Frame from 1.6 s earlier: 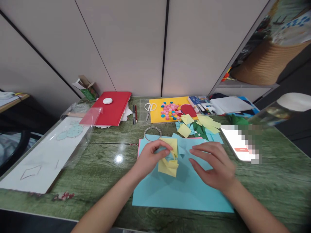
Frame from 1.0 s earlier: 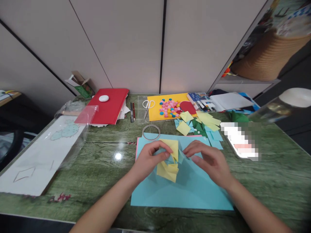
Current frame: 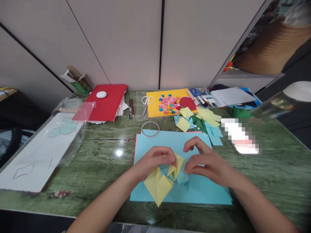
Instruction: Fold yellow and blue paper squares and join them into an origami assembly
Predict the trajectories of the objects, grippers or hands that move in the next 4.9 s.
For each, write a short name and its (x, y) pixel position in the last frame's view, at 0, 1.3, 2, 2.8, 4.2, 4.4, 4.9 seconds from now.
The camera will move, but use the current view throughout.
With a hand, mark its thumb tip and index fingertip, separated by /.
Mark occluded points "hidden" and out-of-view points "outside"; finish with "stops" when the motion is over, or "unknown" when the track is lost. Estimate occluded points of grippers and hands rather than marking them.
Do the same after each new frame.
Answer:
yellow and blue origami assembly: (166, 176) (170, 175) (172, 174) (175, 173) (175, 169) stops
left hand: (176, 161)/(174, 166) (175, 164)/(179, 160) (178, 166)/(181, 165) (181, 165)/(182, 164) (175, 163)/(181, 159) stops
right hand: (189, 169)/(186, 174) (185, 168)/(184, 170) (185, 167)/(185, 169) (187, 165)/(187, 168) (185, 162)/(185, 163) (185, 162)/(184, 161) (185, 160)/(184, 161)

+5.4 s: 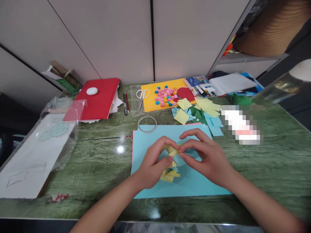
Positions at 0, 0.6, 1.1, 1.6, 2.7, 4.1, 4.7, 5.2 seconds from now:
yellow and blue origami assembly: (173, 165) (172, 163) (172, 164) (173, 162) (168, 156) (168, 151) stops
left hand: (172, 159)/(177, 151) (170, 157)/(174, 147) (169, 157)/(176, 149) (173, 157)/(179, 150) (171, 145)/(168, 144) (167, 142)/(165, 141) (170, 144)/(167, 143) (170, 143)/(167, 141)
right hand: (183, 154)/(181, 155) (179, 152)/(179, 149) (175, 154)/(180, 138) (174, 155)/(173, 132) (174, 148)/(179, 123) (174, 146)/(182, 120) (175, 145)/(178, 122) (176, 144)/(179, 122)

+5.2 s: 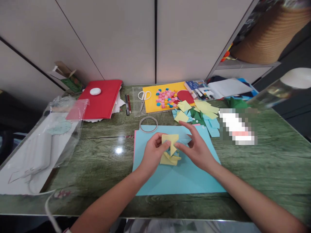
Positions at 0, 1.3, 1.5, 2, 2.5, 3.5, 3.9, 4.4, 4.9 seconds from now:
left hand: (171, 141)/(169, 139) (172, 143)/(170, 140) (171, 142)/(169, 139) (172, 142)/(169, 139) (174, 143)/(170, 139) (174, 143)/(172, 139) (176, 146)/(176, 141) (174, 144)/(174, 138) (175, 147)/(175, 142)

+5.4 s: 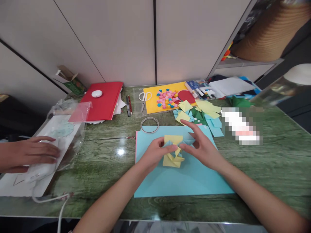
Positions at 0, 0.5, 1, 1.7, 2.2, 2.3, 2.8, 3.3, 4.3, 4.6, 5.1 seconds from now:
thin tape roll: (150, 125) (150, 125) (150, 125) (150, 125) (150, 125) (150, 125) (150, 125) (150, 125) (166, 134) (164, 133) (163, 134)
left hand: (179, 147)/(178, 143) (180, 147)/(178, 143) (181, 147)/(177, 144) (179, 145)/(177, 139) (180, 147)/(178, 143) (180, 147)/(178, 143) (180, 149)/(180, 142) (177, 144)/(173, 144) (173, 142)/(173, 139) (174, 145)/(172, 141) (173, 144)/(172, 141)
right hand: (181, 143)/(181, 122) (181, 142)/(181, 123) (182, 143)/(181, 121) (184, 137)/(181, 121) (180, 145)/(177, 124) (180, 145)/(177, 124) (188, 143)/(185, 123) (181, 140)/(178, 126) (183, 144)/(176, 132) (184, 142)/(177, 136) (184, 142)/(177, 138)

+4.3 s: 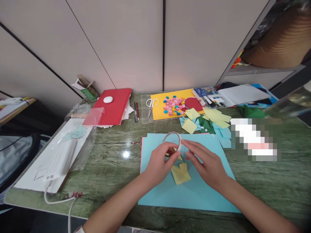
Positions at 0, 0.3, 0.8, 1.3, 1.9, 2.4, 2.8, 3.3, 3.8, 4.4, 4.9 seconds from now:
thin tape roll: (172, 144) (170, 142) (168, 143) (169, 144) (169, 146) (170, 148) (159, 134) (137, 124) stops
left hand: (179, 152)/(178, 149) (179, 155)/(178, 151) (179, 155)/(177, 150) (179, 155)/(178, 151) (179, 159)/(180, 153) (180, 160)/(181, 159) (167, 147)/(167, 145) (149, 136)/(153, 128) (175, 177)/(186, 168) (182, 174)/(184, 161) (178, 168)/(183, 160)
right hand: (189, 155)/(182, 142) (190, 154)/(183, 147) (190, 153)/(182, 148) (190, 153)/(182, 149) (187, 154)/(185, 154) (188, 157)/(188, 159) (206, 131)/(205, 130) (203, 132)/(207, 123) (196, 129)/(199, 116) (191, 123)/(194, 109) (192, 125)/(195, 110)

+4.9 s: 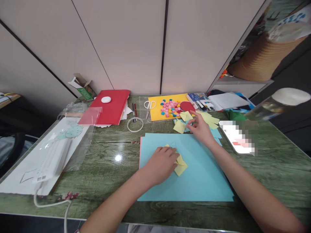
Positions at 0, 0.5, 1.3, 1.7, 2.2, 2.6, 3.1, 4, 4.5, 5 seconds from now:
folded yellow paper square: (180, 127) (181, 125) (178, 147) (179, 147) (176, 147) (174, 149) (174, 150) (178, 151) (174, 148) (174, 148)
left hand: (176, 163)/(180, 156) (160, 146)/(164, 143) (176, 146)/(174, 140) (179, 149)/(177, 143) (179, 151)/(177, 146) (177, 149)/(176, 147) (177, 151)/(174, 150) (183, 153)/(176, 150) (177, 148)/(174, 146) (178, 150)/(172, 146)
right hand: (188, 126)/(190, 112) (186, 127)/(187, 113) (189, 153)/(193, 137) (183, 150)/(187, 130) (184, 155)/(184, 152) (184, 157)/(182, 155) (184, 157)/(182, 158) (190, 152)/(190, 148) (185, 151)/(187, 134) (188, 153)/(181, 153)

